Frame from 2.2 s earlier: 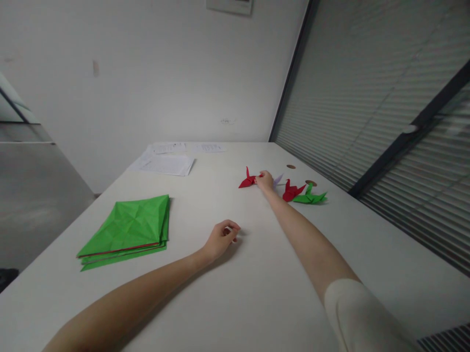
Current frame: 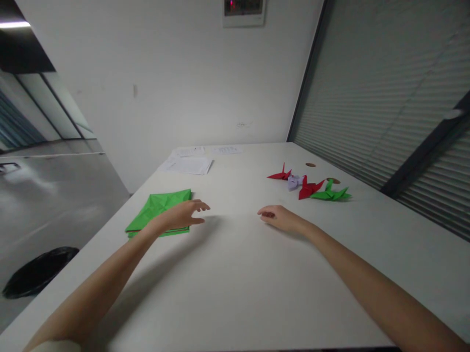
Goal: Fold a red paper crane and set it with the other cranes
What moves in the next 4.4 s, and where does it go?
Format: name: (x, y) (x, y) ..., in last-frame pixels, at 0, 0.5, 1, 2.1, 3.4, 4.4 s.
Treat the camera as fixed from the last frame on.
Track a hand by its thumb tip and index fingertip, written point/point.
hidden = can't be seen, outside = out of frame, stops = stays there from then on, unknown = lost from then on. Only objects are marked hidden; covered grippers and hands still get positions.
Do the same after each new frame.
green paper sheet: (164, 205) (164, 205) hidden (249, 224) (257, 232) (256, 232)
left hand: (205, 222)/(211, 212) (177, 227)/(181, 219) unknown
right hand: (261, 218)/(256, 216) (261, 220)/(256, 217) (265, 220)/(259, 219) (270, 216)/(264, 209) (272, 220)/(270, 215) (270, 221)/(269, 217)

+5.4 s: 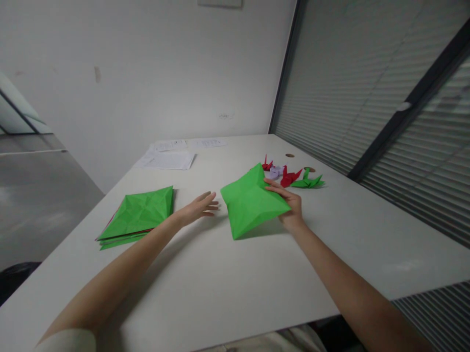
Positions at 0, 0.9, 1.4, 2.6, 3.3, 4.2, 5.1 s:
green paper sheet: (251, 200) (241, 202) (239, 202) (237, 218) (235, 217) (236, 218) (240, 220)
left hand: (215, 194)/(216, 193) (224, 201)/(222, 196) (213, 188)/(208, 201) (238, 229)/(231, 207) (236, 229)/(230, 206) (234, 234)/(239, 213) (218, 210)/(217, 201)
right hand: (268, 194)/(266, 190) (265, 192)/(262, 194) (264, 192)/(268, 196) (240, 204)/(247, 193) (239, 208)/(242, 196) (236, 219)/(232, 205) (256, 213)/(252, 205)

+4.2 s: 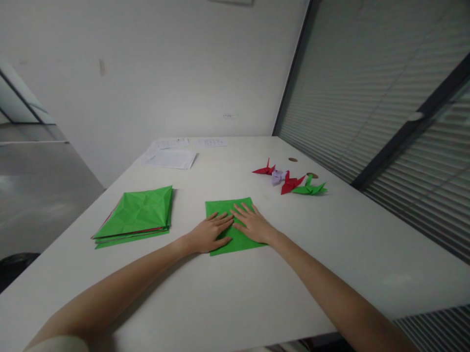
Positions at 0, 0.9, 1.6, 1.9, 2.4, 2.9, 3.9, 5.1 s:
green paper sheet: (233, 224) (237, 226) (236, 221) (237, 221) (237, 220) (236, 219) (234, 206) (238, 229)
left hand: (230, 240)/(236, 219) (215, 214)/(215, 205) (216, 215)/(210, 201) (216, 214)/(212, 200) (217, 211)/(213, 198) (218, 213)/(212, 198) (216, 200)/(215, 202) (219, 199)/(225, 207)
right hand: (233, 225)/(230, 210) (254, 220)/(250, 211) (254, 216)/(255, 206) (255, 215)/(255, 206) (255, 213)/(255, 205) (254, 211)/(253, 204) (251, 203)/(250, 200) (255, 208)/(256, 211)

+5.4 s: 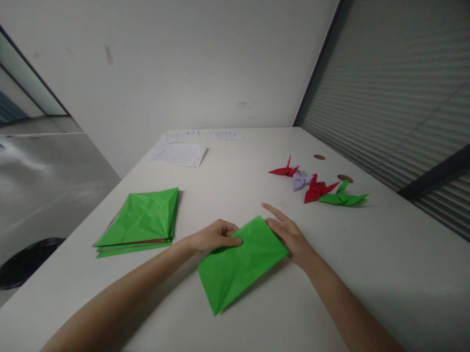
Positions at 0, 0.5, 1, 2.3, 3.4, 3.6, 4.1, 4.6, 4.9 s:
green paper sheet: (241, 260) (245, 209) (248, 221) (252, 220) (251, 222) (249, 222) (248, 223) stops
left hand: (244, 241)/(246, 241) (228, 212)/(229, 214) (226, 209)/(225, 209) (220, 203)/(221, 209) (219, 205)/(220, 212) (217, 204)/(220, 210) (215, 203)/(217, 206) (216, 204)/(218, 207) (219, 209)/(221, 206)
right hand: (270, 223)/(259, 212) (265, 220)/(263, 214) (268, 217)/(267, 216) (285, 212)/(287, 224) (285, 212)/(283, 217) (284, 213)/(281, 218) (286, 215)/(282, 215) (285, 214)/(281, 215) (278, 215)/(275, 218)

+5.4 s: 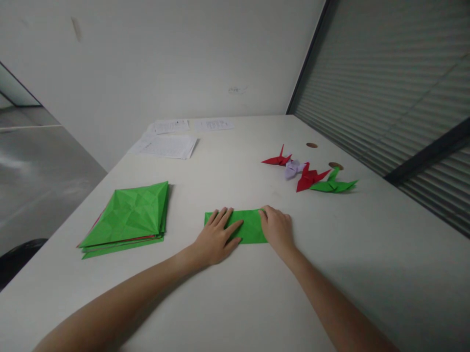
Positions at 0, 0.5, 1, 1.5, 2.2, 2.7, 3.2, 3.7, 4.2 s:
green paper sheet: (239, 227) (236, 227) (235, 227) (236, 226) (238, 225) (237, 212) (236, 212) (247, 203) (246, 203)
left hand: (240, 240)/(242, 222) (239, 239)/(242, 218) (236, 237)/(240, 216) (233, 238)/(235, 214) (223, 241)/(240, 233) (241, 267)/(247, 231) (241, 268)/(245, 230) (237, 252)/(238, 232) (236, 250)/(238, 225)
right hand: (262, 211)/(261, 214) (240, 230)/(235, 214) (239, 234)/(239, 212) (239, 234)/(240, 212) unknown

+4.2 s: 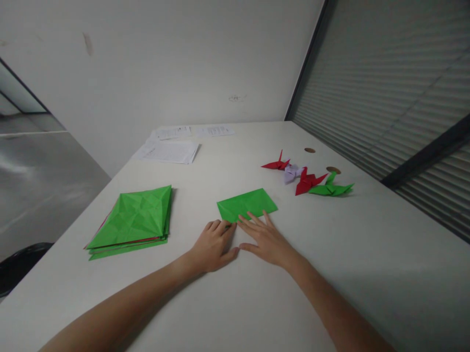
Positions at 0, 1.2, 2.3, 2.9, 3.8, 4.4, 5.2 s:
green paper sheet: (247, 205) (227, 221) (239, 213) (245, 218) (245, 232) (241, 234) (241, 234)
left hand: (238, 250)/(239, 226) (233, 237)/(234, 229) (216, 199)/(212, 197) (212, 197)/(207, 207) (229, 223)/(231, 210) (237, 240)/(242, 226) (238, 239)/(242, 225)
right hand: (241, 245)/(237, 221) (247, 241)/(245, 231) (261, 217)/(262, 217) (272, 206)/(273, 205) (267, 214)/(265, 216) (240, 240)/(240, 219) (239, 244)/(246, 219)

